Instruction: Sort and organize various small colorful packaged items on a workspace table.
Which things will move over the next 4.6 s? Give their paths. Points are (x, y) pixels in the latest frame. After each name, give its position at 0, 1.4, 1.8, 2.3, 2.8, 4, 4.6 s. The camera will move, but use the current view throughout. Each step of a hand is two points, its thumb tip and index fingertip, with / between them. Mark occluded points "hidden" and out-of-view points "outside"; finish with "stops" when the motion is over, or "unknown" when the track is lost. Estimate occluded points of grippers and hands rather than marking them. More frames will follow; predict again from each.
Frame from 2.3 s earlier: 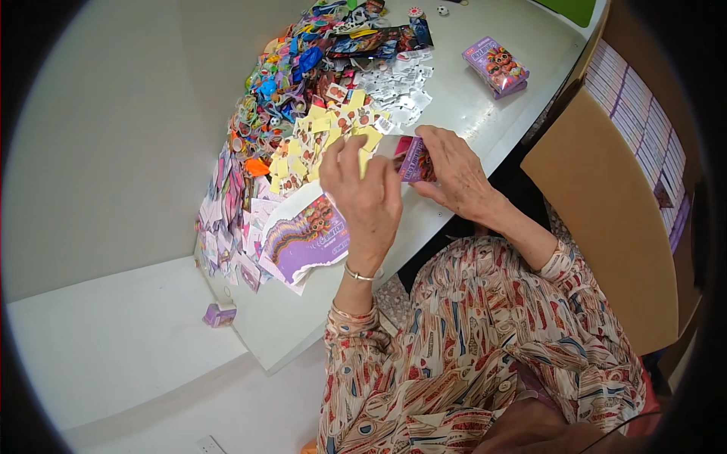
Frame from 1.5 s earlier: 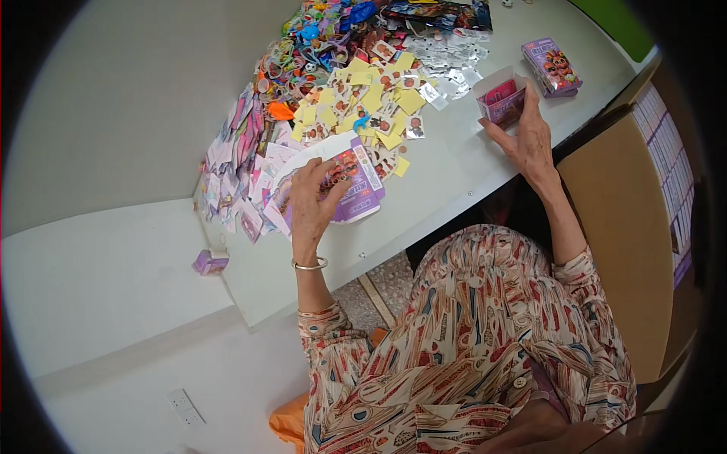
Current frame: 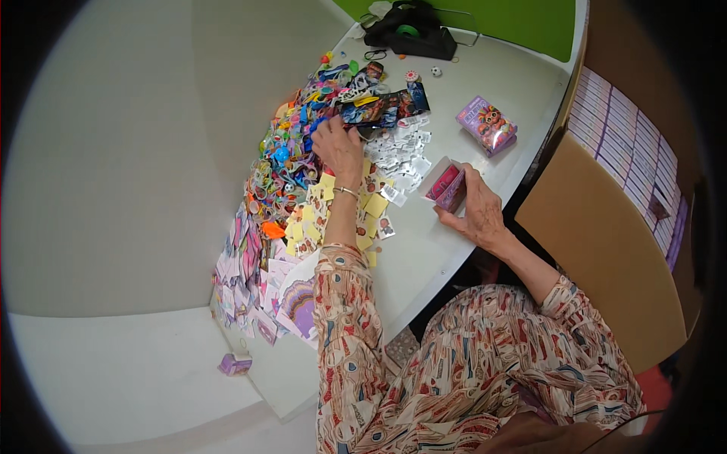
red foil packet: hidden (342, 180) (363, 189) (363, 206) (380, 238) (386, 216) (427, 177)
left hand: (354, 131)/(342, 124) (319, 186)/(321, 178) (338, 199)/(317, 177) (355, 221)/(347, 203) (379, 261)/(377, 248) (361, 237)/(363, 224) (401, 173)/(405, 171)
right hand: (441, 210)/(463, 162) (437, 216)/(466, 155) (393, 216)/(398, 166) (376, 209)/(378, 188) (384, 227)/(378, 249) (444, 212)/(479, 158) (436, 214)/(456, 163)

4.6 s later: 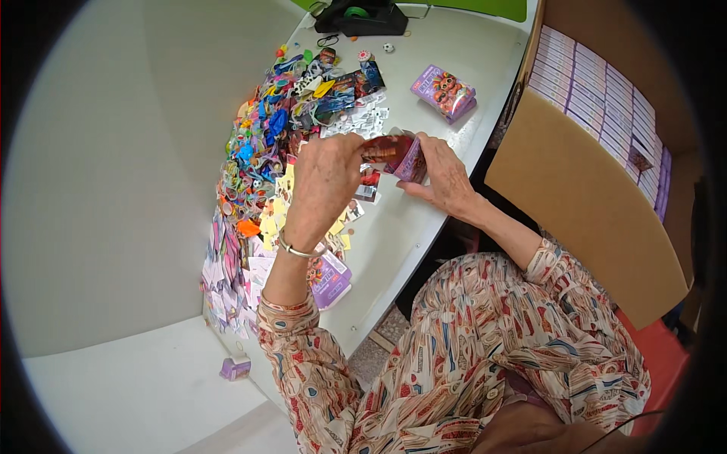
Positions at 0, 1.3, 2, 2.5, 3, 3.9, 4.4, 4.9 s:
purple cartoon box: (410, 159) (404, 157) (400, 155) (395, 156) (404, 157) (399, 158) (408, 159) (407, 159)
small pink toy: hidden hidden hidden (271, 154) (391, 151) hidden hidden hidden
left hand: (357, 150)/(362, 148) (388, 165)/(391, 158) (293, 141)/(291, 141) (272, 150)/(269, 146) (390, 158)/(391, 140) (391, 193)/(368, 172) (400, 169)/(391, 148) (396, 166)/(388, 151)
right hand: (405, 187)/(418, 134) (406, 185)/(411, 133) (407, 184)/(415, 130) (403, 186)/(411, 132) (404, 187)/(412, 132) (406, 186)/(401, 132) stops

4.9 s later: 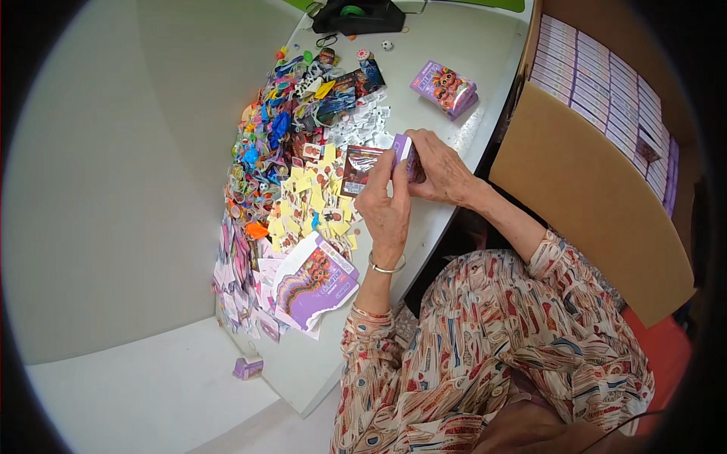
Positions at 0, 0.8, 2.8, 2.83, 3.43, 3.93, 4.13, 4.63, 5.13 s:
purple cartoon box: (408, 159) (408, 176) (411, 182) (411, 182) (434, 78) (438, 90) stops
purple cartoon box: (321, 271) (321, 271) (321, 271) (321, 271) (321, 271) (328, 272) (331, 253) (375, 201) (405, 219)
left hand: (398, 165)/(390, 151) (396, 189)/(387, 164) (400, 204)/(392, 184) (399, 202)/(391, 184) (369, 237)/(350, 223) (332, 256)/(313, 250) (323, 233)/(316, 236) (362, 216)/(343, 198) (391, 230)/(376, 197)
right hand: (406, 180)/(406, 132) (413, 198)/(407, 147) (414, 205)/(406, 153) (414, 205)/(406, 153) (440, 100)/(444, 59) (383, 230)/(375, 186) (363, 271)/(356, 211) (390, 227)/(396, 186) (407, 230)/(397, 209)

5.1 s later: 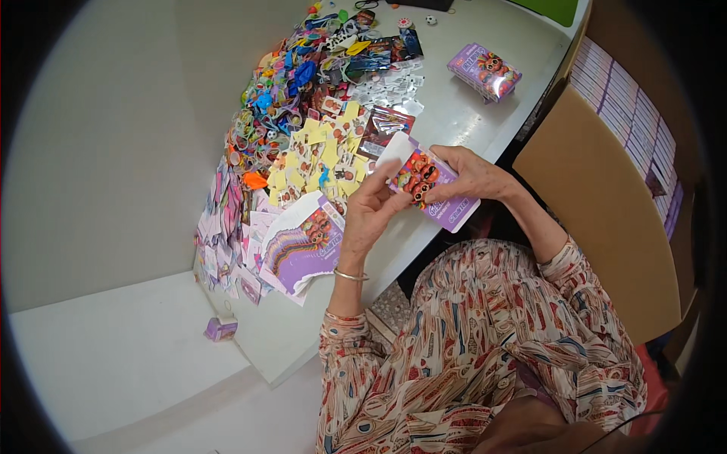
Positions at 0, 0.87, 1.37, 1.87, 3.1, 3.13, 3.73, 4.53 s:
purple cartoon box: (432, 186) (445, 199) (447, 198) (447, 202) (432, 148) (430, 145) (433, 147) (438, 161)
left hand: (408, 197)/(396, 161) (424, 215)/(411, 165) (413, 189)/(405, 166) (407, 186)/(409, 174) (404, 169)/(406, 159) (391, 168)/(389, 157) (307, 154)/(303, 154) (396, 99)/(390, 93)
right hand: (427, 199)/(418, 177) (432, 183)/(428, 191) (435, 183)/(437, 188) (435, 188)/(435, 190) (427, 192)/(434, 128) (428, 187)/(437, 125) (433, 181)/(440, 126) (435, 186)/(445, 138)

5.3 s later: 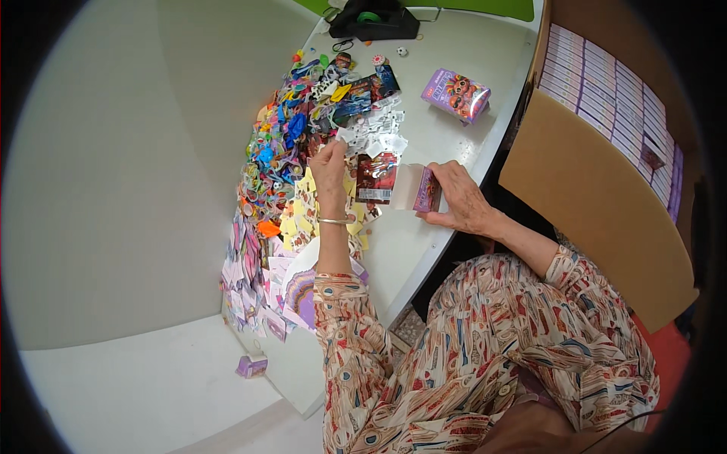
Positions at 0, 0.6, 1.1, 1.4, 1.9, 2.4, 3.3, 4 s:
left hand: (344, 143)/(348, 143) (345, 148)/(346, 142) (347, 145)/(345, 143) (350, 138)/(346, 137) (378, 151)/(364, 143) (381, 154)/(374, 148) (386, 185)/(384, 179) (270, 246)/(266, 245)
right hand: (427, 216)/(430, 167) (427, 212)/(430, 163) (427, 209)/(432, 161) (429, 216)/(432, 169) (429, 218)/(432, 168) (429, 216)/(431, 167) (423, 213)/(426, 164) (416, 210)/(416, 163)

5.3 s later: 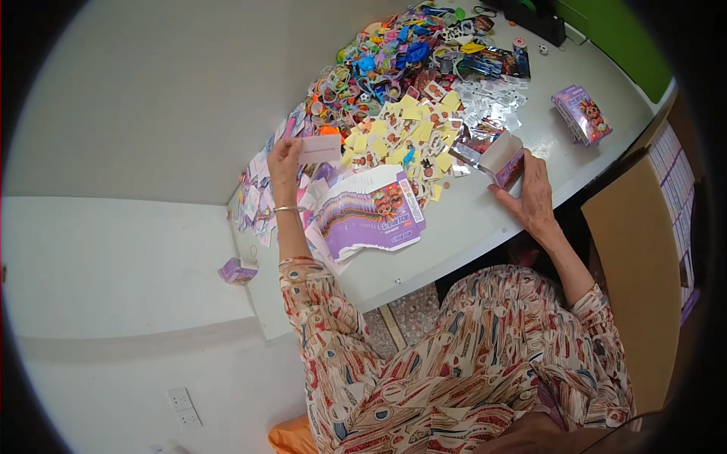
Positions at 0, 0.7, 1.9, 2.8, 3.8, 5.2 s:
purple cartoon box: (507, 162) (495, 173) (492, 167) stops
red foil packet: hidden hidden (494, 58) (470, 132) (477, 139) hidden
pale pink card: (319, 149) (498, 155) (482, 157) hidden hidden hidden
left hand: (300, 142)/(300, 143) (482, 151)/(487, 144) (497, 72)/(492, 61) (460, 116)/(464, 103) (461, 144)/(464, 128) (406, 91)/(402, 88)

